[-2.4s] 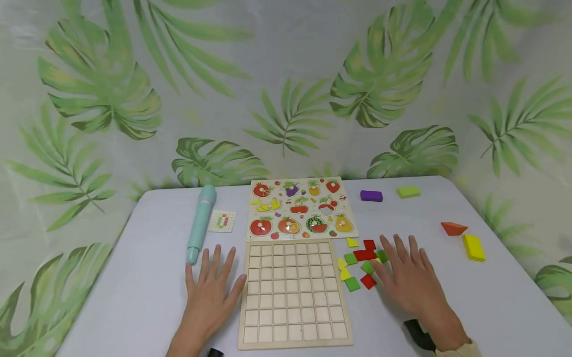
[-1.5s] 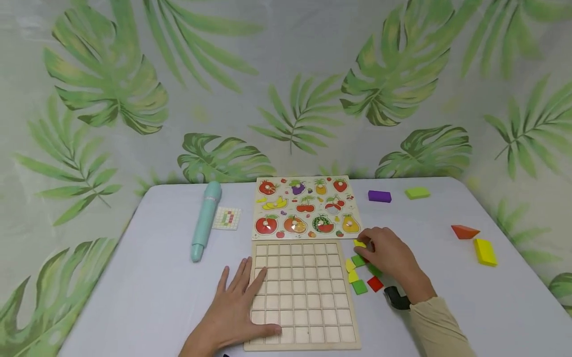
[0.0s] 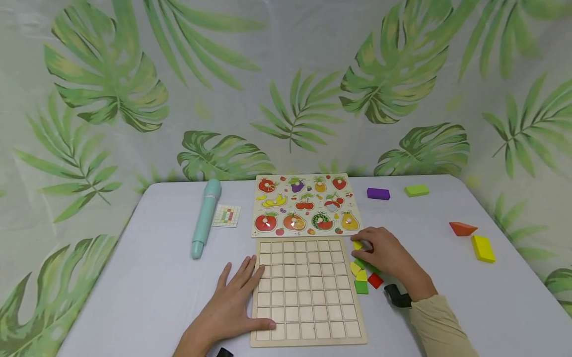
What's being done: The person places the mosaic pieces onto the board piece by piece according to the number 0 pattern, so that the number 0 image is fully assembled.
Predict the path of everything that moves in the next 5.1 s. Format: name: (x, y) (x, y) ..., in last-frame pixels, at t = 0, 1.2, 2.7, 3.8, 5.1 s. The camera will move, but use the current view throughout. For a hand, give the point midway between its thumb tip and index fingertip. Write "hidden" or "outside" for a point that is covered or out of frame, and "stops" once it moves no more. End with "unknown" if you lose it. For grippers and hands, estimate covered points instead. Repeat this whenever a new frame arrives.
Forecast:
yellow quarter-circle tile: (357, 245) (325, 241) (290, 258) stops
right hand: (355, 246) (325, 242) (292, 256) (312, 253) (374, 235)

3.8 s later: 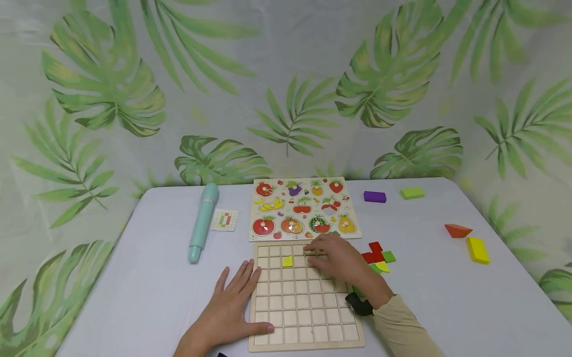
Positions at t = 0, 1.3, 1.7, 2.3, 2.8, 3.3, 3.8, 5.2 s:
red square tile: (375, 247) (375, 247) (375, 246) (375, 245) (370, 240) (366, 241) (344, 242) (299, 261)
right hand: (309, 256) (371, 237) (375, 243) (378, 246) (372, 243) (366, 242) (347, 243) (302, 260)

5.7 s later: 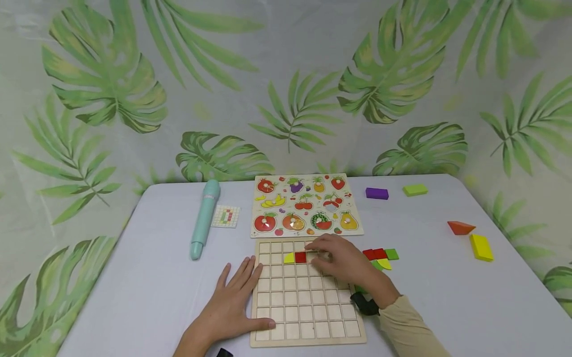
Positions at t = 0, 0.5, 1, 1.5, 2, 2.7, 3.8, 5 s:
yellow quarter-circle tile: (385, 264) (385, 264) (385, 264) (385, 264) (386, 262) (390, 261) (383, 250) (327, 249)
right hand: (312, 254) (331, 248) (352, 248) (378, 258) (387, 262) (390, 262) (380, 253) (328, 252)

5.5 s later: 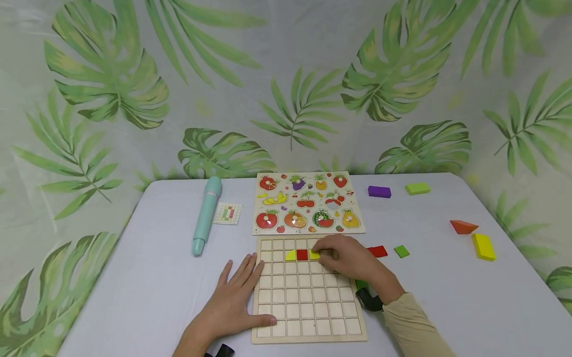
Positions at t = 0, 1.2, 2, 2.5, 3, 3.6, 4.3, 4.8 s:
red square tile: (380, 251) (380, 251) (380, 251) (382, 250) (373, 245) (343, 251) (318, 265) (316, 267)
right hand: (319, 256) (352, 249) (379, 252) (382, 251) (374, 246) (344, 253) (320, 266) (317, 268)

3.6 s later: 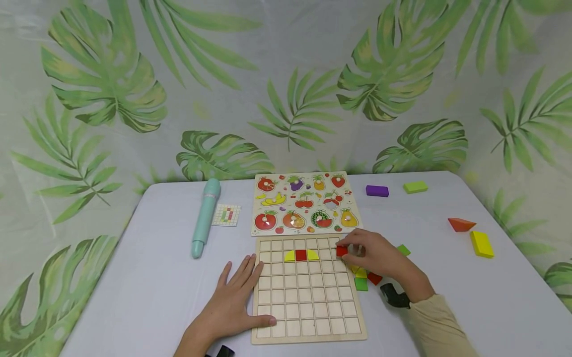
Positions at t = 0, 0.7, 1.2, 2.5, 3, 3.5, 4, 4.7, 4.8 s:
red square tile: (341, 251) (317, 265) stops
red square tile: (369, 251) (369, 251) (369, 251) (369, 251) (369, 251) (368, 250) (368, 249) (350, 250) (346, 251)
right hand: (343, 252) (319, 265) (315, 268) (359, 247) (370, 249) (370, 251) (368, 250) (350, 252) (347, 253)

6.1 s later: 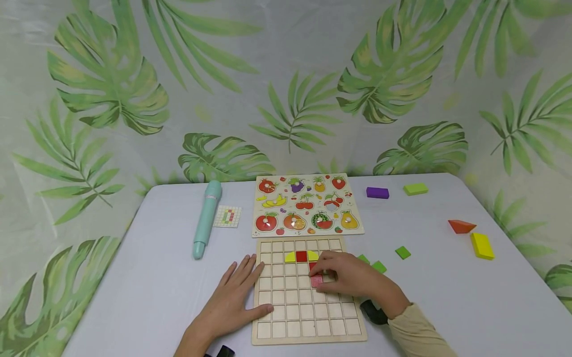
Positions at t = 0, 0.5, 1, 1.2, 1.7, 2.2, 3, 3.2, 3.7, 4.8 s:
red square tile: (375, 278) (375, 278) (375, 278) (375, 278) (377, 280) (375, 279) (341, 285) (332, 287) (320, 295) (319, 296)
right hand: (315, 282) (328, 276) (361, 274) (370, 276) (374, 279) (372, 278) (338, 286) (330, 288) (317, 295) (319, 295)

